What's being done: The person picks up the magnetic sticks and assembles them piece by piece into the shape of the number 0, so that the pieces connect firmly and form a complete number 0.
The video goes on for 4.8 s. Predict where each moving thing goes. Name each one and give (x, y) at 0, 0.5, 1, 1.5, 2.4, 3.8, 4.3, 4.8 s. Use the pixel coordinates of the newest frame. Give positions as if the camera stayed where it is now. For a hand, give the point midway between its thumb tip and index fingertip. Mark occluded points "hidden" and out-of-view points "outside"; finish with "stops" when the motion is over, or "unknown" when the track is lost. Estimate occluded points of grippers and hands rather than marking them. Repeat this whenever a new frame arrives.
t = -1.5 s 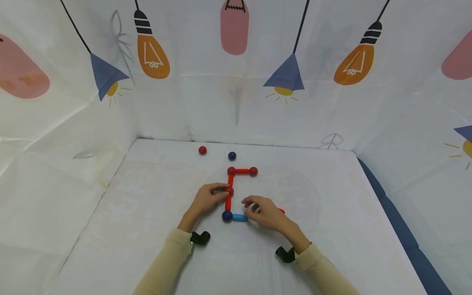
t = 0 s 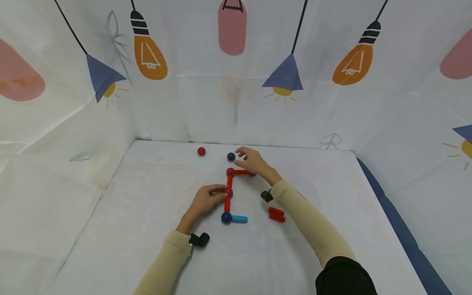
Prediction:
dark blue magnetic ball: (231, 157) (231, 157) (230, 156) (230, 157) (235, 157) (249, 183) (251, 195) (253, 206)
left hand: (228, 193) (227, 193) (227, 194) (227, 193) (226, 194) (228, 217) stops
right hand: (235, 158) (233, 155) (231, 156) (231, 157) (236, 157) (250, 184) (252, 198) (254, 209)

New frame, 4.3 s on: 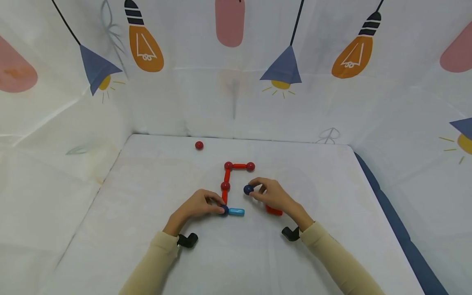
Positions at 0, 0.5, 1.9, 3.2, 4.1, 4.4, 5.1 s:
magnetic stick and ball assembly: (226, 186) (225, 186) (227, 181) (229, 172) stops
light blue magnetic stick: (237, 211) (237, 211) (238, 205) (241, 194) stops
dark blue magnetic ball: (249, 189) (251, 200) (251, 204) (253, 195) stops
red magnetic stick: (272, 205) (272, 205) (272, 205) (272, 205) (273, 204) (272, 196) (262, 185)
left hand: (224, 211) (223, 211) (226, 204) (229, 196) stops
right hand: (250, 193) (252, 204) (252, 207) (264, 192) (273, 207) (270, 199) (261, 184)

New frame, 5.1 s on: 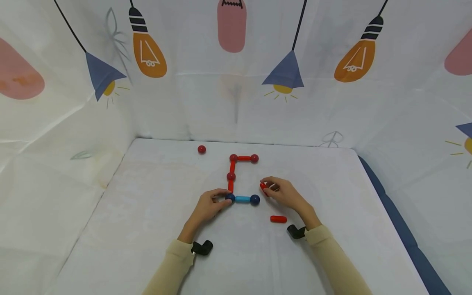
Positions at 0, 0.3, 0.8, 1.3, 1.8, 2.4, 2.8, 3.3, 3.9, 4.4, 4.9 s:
red magnetic stick: (265, 189) (259, 185) (255, 186) stops
left hand: (231, 200) (230, 200) (231, 200) (231, 200) (231, 199) (231, 200) (224, 188) (205, 159) (199, 148) (201, 149) (203, 151)
right hand: (264, 188) (259, 183) (255, 183) (256, 185) (255, 198) stops

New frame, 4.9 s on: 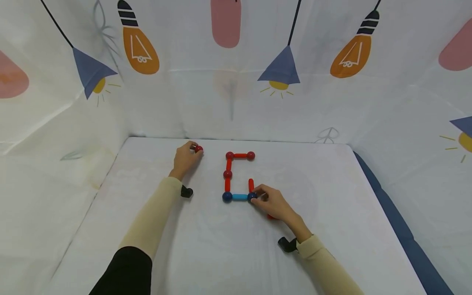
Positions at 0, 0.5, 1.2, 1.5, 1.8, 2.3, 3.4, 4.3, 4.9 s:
red magnetic ball: (199, 150) (210, 149) (222, 156) (230, 158) (238, 163) (246, 169) (250, 175) stops
left hand: (199, 149) (210, 148) (225, 157) (232, 158) (240, 163) (249, 170) (250, 176) (228, 173) (227, 173)
right hand: (252, 199) (253, 200) (252, 200) (252, 199) (252, 199) (252, 199) (252, 199) (268, 213) (275, 220)

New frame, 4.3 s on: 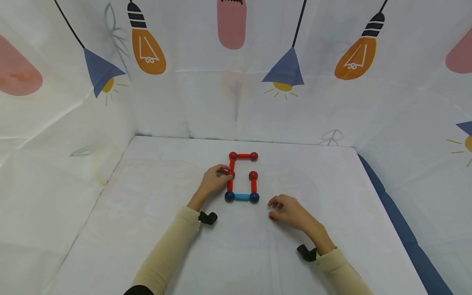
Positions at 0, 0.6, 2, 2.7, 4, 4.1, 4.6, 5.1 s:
red magnetic stick: (275, 216) (279, 215) (265, 168) (255, 165) stops
right hand: (270, 213) (277, 220) (265, 164) (257, 160) (255, 164) (256, 165) (256, 178) (254, 176)

